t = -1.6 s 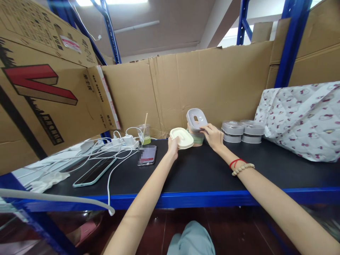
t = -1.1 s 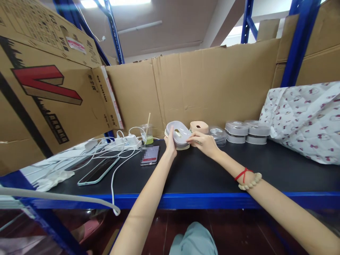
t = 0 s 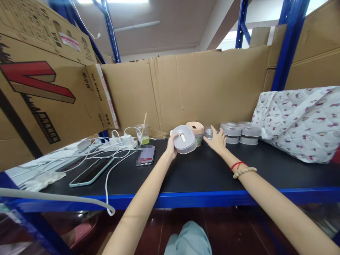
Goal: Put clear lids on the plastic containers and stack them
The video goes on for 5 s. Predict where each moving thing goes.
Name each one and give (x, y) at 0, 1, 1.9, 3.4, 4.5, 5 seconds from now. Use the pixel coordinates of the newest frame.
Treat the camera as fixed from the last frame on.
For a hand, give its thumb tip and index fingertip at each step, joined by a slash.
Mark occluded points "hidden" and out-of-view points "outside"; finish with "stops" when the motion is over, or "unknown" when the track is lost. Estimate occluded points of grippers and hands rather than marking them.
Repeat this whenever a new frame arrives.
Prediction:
lavender plastic container: (184, 139) (184, 138) (183, 135) (249, 123) (251, 122) (251, 122)
clear plastic lid: (210, 132) (185, 133) (183, 130) (248, 119) (252, 117) (252, 117)
pink plastic container: (195, 127) (195, 127) (195, 127) (195, 127) (195, 123) (174, 126)
left hand: (178, 134)/(181, 133) (175, 127)/(174, 127) (172, 128)/(174, 126) (178, 134)/(180, 133) (177, 139)/(175, 134) (165, 126)/(174, 126)
right hand: (203, 136)/(210, 128) (188, 135)/(187, 129) (190, 140)/(183, 131) (241, 130)/(242, 124) (193, 133)/(193, 130) (176, 139)/(177, 135)

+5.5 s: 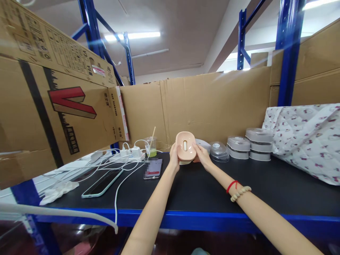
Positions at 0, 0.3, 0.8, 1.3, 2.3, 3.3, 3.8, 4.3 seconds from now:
pink plastic container: (185, 146) (190, 149) (190, 155) (183, 150) (185, 151) (186, 151) (211, 128) (236, 137)
clear plastic lid: (219, 148) (219, 148) (219, 148) (217, 148) (215, 138) (186, 147) (212, 123) (237, 133)
left hand: (180, 144)/(180, 143) (187, 145)/(185, 143) (190, 147)/(189, 149) (177, 148)/(181, 144) (177, 146)/(182, 144) (176, 145)/(183, 143) (171, 144)/(176, 143) (175, 146)/(179, 145)
right hand: (190, 143)/(189, 146) (188, 145)/(192, 145) (195, 141)/(192, 143) (211, 155)/(216, 146) (212, 140)/(217, 135) (187, 162)/(184, 143) (221, 138)/(216, 125) (231, 143)/(239, 133)

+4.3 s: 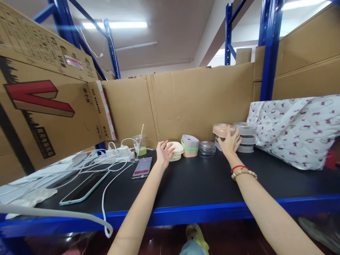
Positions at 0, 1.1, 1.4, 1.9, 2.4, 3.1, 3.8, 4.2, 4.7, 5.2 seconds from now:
lavender plastic container: (190, 140) (190, 140) (185, 142) (186, 142) (186, 139) (165, 143) (177, 150) (174, 148) stops
cream plastic base: (177, 147) (177, 147) (173, 147) (172, 150) (170, 146) (171, 156) (174, 159) (176, 160) hidden hidden
left hand: (163, 143)/(168, 141) (171, 145)/(172, 145) (174, 151)/(175, 151) (169, 152)/(165, 150) (169, 150)/(168, 147) (167, 139)/(167, 142) (173, 140)/(170, 153) (168, 144)/(170, 143) (169, 144)/(170, 143) (166, 145)/(166, 146)
right hand: (219, 137)/(226, 127) (220, 135)/(229, 131) (192, 144)/(192, 138) (191, 148)/(188, 144) (190, 145)/(187, 142) (174, 153)/(169, 152) (184, 136)/(186, 151) (201, 148)/(206, 143) (201, 145)/(206, 141) (201, 145)/(205, 142)

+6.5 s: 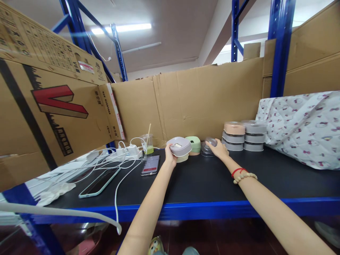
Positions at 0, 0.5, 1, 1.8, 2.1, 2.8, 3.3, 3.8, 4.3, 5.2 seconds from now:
lavender plastic container: (180, 146) (179, 146) (186, 154) (198, 166) stops
clear plastic lid: (211, 142) (215, 137) (209, 132) (189, 135) (184, 135) (172, 138) (186, 144) (199, 152) (197, 156) (200, 160)
clear plastic lid: hidden hidden (209, 133) (189, 136) (186, 137) (208, 145) stops
right hand: (206, 142)/(215, 140) (217, 131)/(217, 137) (226, 133)/(209, 138) (196, 136)/(191, 137) (190, 138)/(188, 136) (202, 148)/(205, 144) (190, 138)/(192, 133) (198, 144)/(197, 141) (196, 148)/(195, 149) (193, 152)/(190, 154)

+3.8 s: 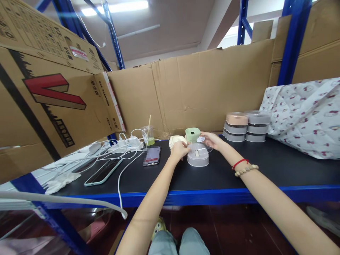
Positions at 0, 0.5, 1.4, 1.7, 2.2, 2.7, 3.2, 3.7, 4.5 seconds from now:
clear plastic lid: (200, 142) (198, 147) (200, 151) (201, 151) (201, 150) (201, 151) (200, 149) stops
left hand: (189, 150)/(188, 149) (189, 142)/(191, 150) (203, 157)/(192, 144) (200, 170)/(197, 141) (201, 169)/(196, 140) (200, 168)/(196, 140) (199, 166)/(193, 138) (199, 166)/(193, 140) (203, 161)/(192, 138)
right hand: (199, 135)/(198, 132) (197, 139)/(196, 140) (194, 143)/(191, 145) (194, 144)/(191, 144) (193, 144)/(191, 144) (191, 147)/(192, 142) (192, 157)/(191, 138) (194, 155)/(192, 140) (194, 155)/(191, 141)

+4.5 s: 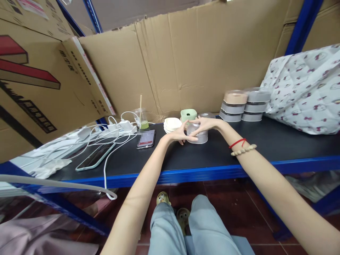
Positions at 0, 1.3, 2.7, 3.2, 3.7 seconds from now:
lavender plastic container: (198, 134) (191, 124) (225, 105) (244, 95) (263, 86)
clear plastic lid: (197, 128) (191, 120) (224, 103) (244, 92) (264, 80)
left hand: (198, 142)/(187, 120) (191, 123)/(177, 113) (198, 137)/(200, 126) (201, 141)/(205, 134) (189, 123)/(188, 116)
right hand: (189, 136)/(186, 123) (194, 117)/(192, 127) (222, 120)/(230, 111) unknown

